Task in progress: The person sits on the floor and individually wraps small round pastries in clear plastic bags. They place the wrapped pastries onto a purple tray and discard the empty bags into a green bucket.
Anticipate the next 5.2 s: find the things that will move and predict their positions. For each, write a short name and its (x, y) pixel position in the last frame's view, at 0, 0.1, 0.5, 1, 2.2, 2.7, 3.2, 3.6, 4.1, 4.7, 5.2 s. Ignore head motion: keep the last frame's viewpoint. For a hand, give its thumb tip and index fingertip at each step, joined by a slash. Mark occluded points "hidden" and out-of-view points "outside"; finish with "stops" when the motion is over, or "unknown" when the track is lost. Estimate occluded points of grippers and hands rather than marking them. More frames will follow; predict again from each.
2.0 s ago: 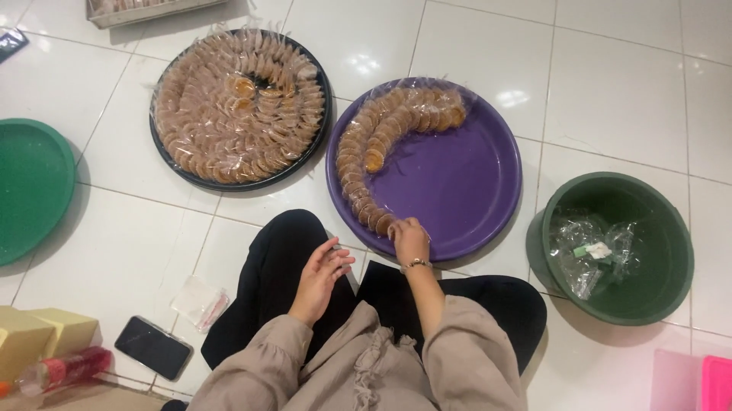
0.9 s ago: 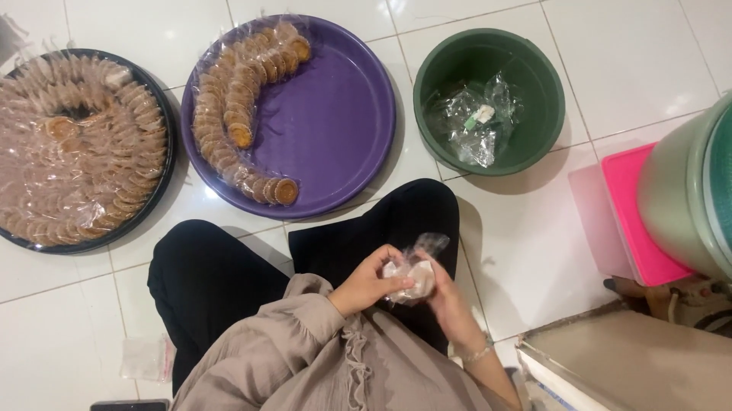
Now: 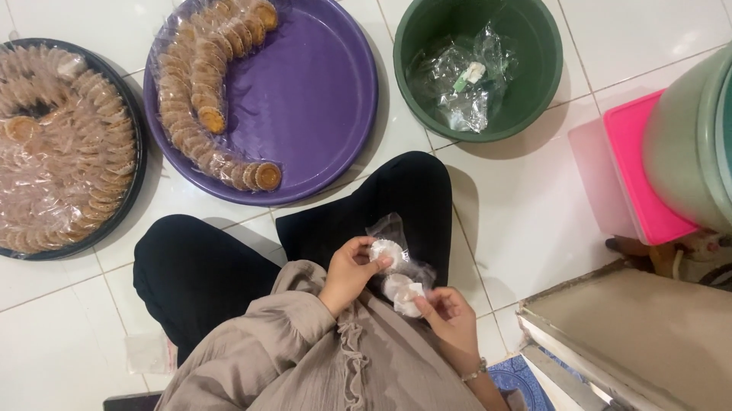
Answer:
green plastic bucket: (478, 57) (478, 57) (478, 57) (524, 136) (540, 166) stops
small bagged pastry: (385, 255) (387, 254) (395, 254) (408, 253) (407, 250) (408, 242) (413, 207) stops
small bagged pastry: (408, 299) (401, 298) (399, 299) (399, 299) (399, 299) (399, 299) (402, 294) (403, 293) (401, 281) (400, 266) (399, 266)
left hand: (390, 260)/(380, 243) (391, 264)/(378, 243) (390, 258)/(376, 235) (394, 232)/(393, 225) (388, 237)/(390, 225) (384, 232)/(396, 238) (396, 279)/(392, 263) (387, 277)/(399, 271) (386, 253)/(396, 248) (380, 250)/(380, 235) (376, 250)/(387, 252)
right hand: (418, 302)/(426, 301) (408, 307)/(417, 313) (457, 177)/(480, 151) (464, 199)/(472, 192) (429, 242)/(439, 227) (438, 233)/(428, 240) (440, 195)/(449, 186) (395, 283)/(400, 281) (477, 234)/(507, 231) (422, 253)/(435, 241) (442, 255)/(428, 256)

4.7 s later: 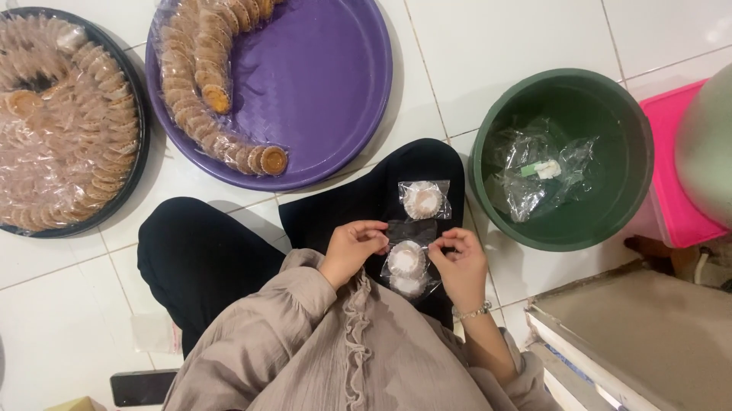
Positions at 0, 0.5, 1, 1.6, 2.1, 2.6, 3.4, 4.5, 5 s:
small bagged pastry: (423, 200) (423, 200) hidden hidden hidden hidden hidden (313, 153) (311, 149)
small bagged pastry: (406, 259) (405, 260) (421, 202) (422, 204) (422, 204) (422, 204) hidden hidden hidden
small bagged pastry: (408, 283) (408, 283) (408, 283) (410, 281) (419, 272) (417, 267) (424, 202) hidden hidden
left hand: (386, 243)/(387, 227) (383, 242)/(394, 246) (389, 197)/(377, 184) (415, 253)/(420, 254) (396, 245)/(399, 237) (396, 251)/(402, 246) (422, 208)/(397, 195) (238, 172)/(224, 165) (262, 155)/(244, 149)
right hand: (430, 248)/(444, 236) (451, 251)/(436, 252) (443, 193)/(457, 181) (424, 257)/(435, 249) (500, 257)/(533, 253) (439, 255)/(444, 239) (441, 195)/(448, 192) (310, 154)/(324, 144) (617, 112)/(564, 92)

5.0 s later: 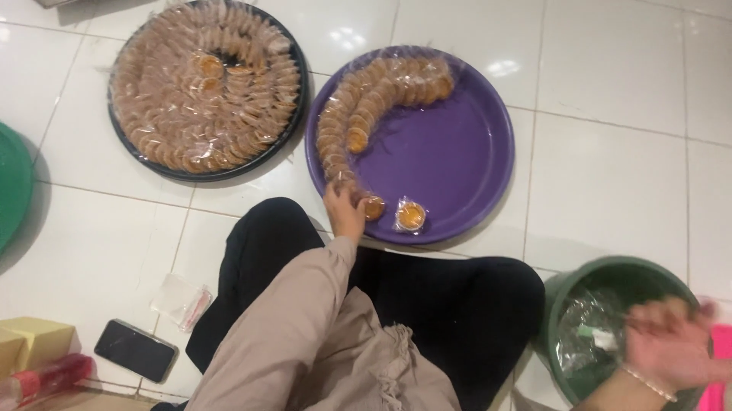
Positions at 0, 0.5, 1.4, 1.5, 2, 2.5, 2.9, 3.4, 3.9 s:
small bagged pastry: hidden hidden (464, 355) (458, 355) (469, 356) (468, 351) (466, 346) (464, 340) (491, 315)
small bagged pastry: hidden hidden (480, 375) (475, 383) (443, 391) stops
left hand: (365, 200)/(354, 187) (371, 208)/(368, 208) (463, 376)/(465, 347) (459, 368)/(460, 348) (473, 340)/(474, 328) (479, 324)/(484, 323) (463, 321)/(469, 312) (456, 314)/(465, 326) (424, 344)/(422, 345)
right hand: (712, 331)/(668, 290) (644, 376)/(647, 370) (488, 383)/(499, 355) (482, 393)/(492, 369) (493, 369)/(505, 365) (508, 328)/(515, 341) (513, 360)/(527, 354) (499, 354)/(490, 349) (516, 325)/(524, 323)

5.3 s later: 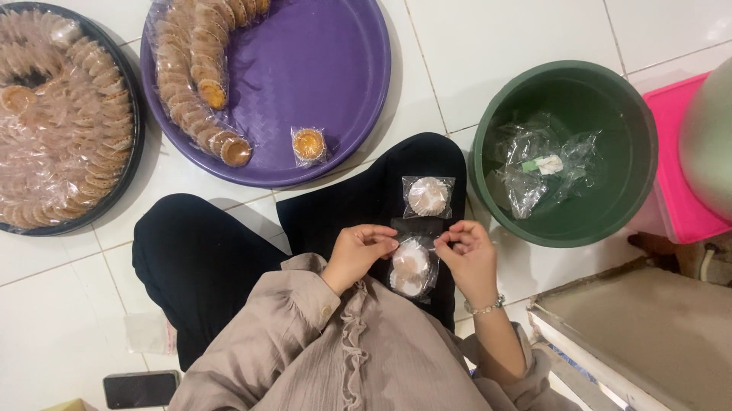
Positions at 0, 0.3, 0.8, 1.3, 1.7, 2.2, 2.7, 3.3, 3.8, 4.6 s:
small bagged pastry: (428, 196) (428, 196) (428, 196) hidden hidden hidden hidden hidden hidden (370, 207)
small bagged pastry: (411, 259) (409, 262) (410, 262) (429, 200) (430, 199) (430, 199) (430, 199) (430, 199) (430, 199) hidden
small bagged pastry: (408, 282) (408, 282) (408, 282) (406, 281) (401, 279) (404, 274) (405, 271) (404, 270) (421, 236) hidden
left hand: (395, 246)/(395, 235) (391, 244)/(401, 247) (395, 255)/(393, 228) (391, 260)/(393, 251) (399, 258)/(405, 250) (392, 252)/(400, 242) (387, 254)/(390, 246) (382, 251)/(393, 258) (408, 230)/(403, 217) (339, 202)/(360, 183)
right hand: (435, 244)/(449, 229) (436, 250)/(434, 247) (430, 254)/(429, 245) (461, 194)/(471, 186) (407, 256)/(418, 244) (479, 238)/(504, 233) (433, 263)/(446, 250) (430, 264)/(425, 264) (443, 229)/(447, 226) (383, 216)/(399, 189)

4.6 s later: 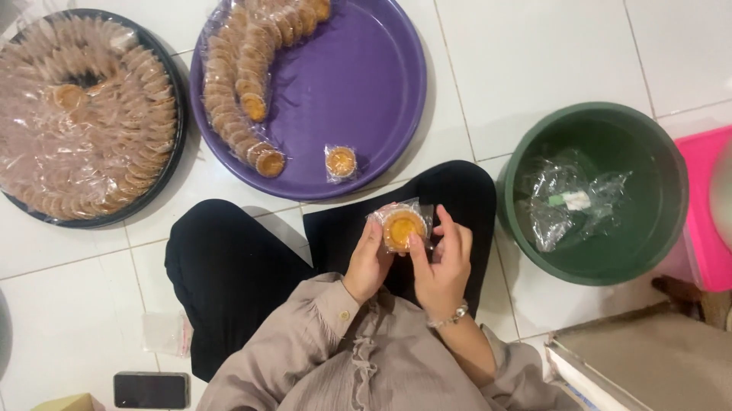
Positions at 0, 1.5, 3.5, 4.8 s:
small bagged pastry: (403, 228) (343, 161) stops
small bagged pastry: hidden hidden (413, 247) (449, 269)
left hand: (374, 221)/(394, 203) (184, 170)/(153, 180) (410, 243)/(411, 225) (435, 248)/(434, 241)
right hand: (417, 239)/(435, 213) (270, 164)/(248, 130) (545, 207)/(571, 192) (454, 263)/(457, 254)

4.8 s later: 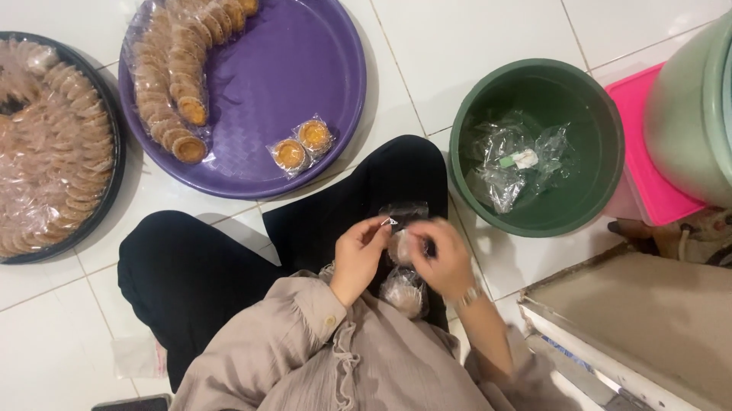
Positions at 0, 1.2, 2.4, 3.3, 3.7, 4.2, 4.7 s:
small bagged pastry: (404, 245) (403, 244) (403, 233) (407, 190) stops
left hand: (388, 227)/(387, 221) (383, 226)/(381, 212) (381, 219)/(387, 214) (396, 289)/(397, 279) (386, 277)/(392, 266) (386, 266)/(392, 254) (391, 263)/(401, 256)
right hand: (408, 238)/(409, 229) (452, 206)/(466, 199) (426, 219)/(429, 202) (429, 261)/(427, 240) (447, 251)/(448, 245) (420, 262)/(419, 259) (402, 258)/(404, 260)

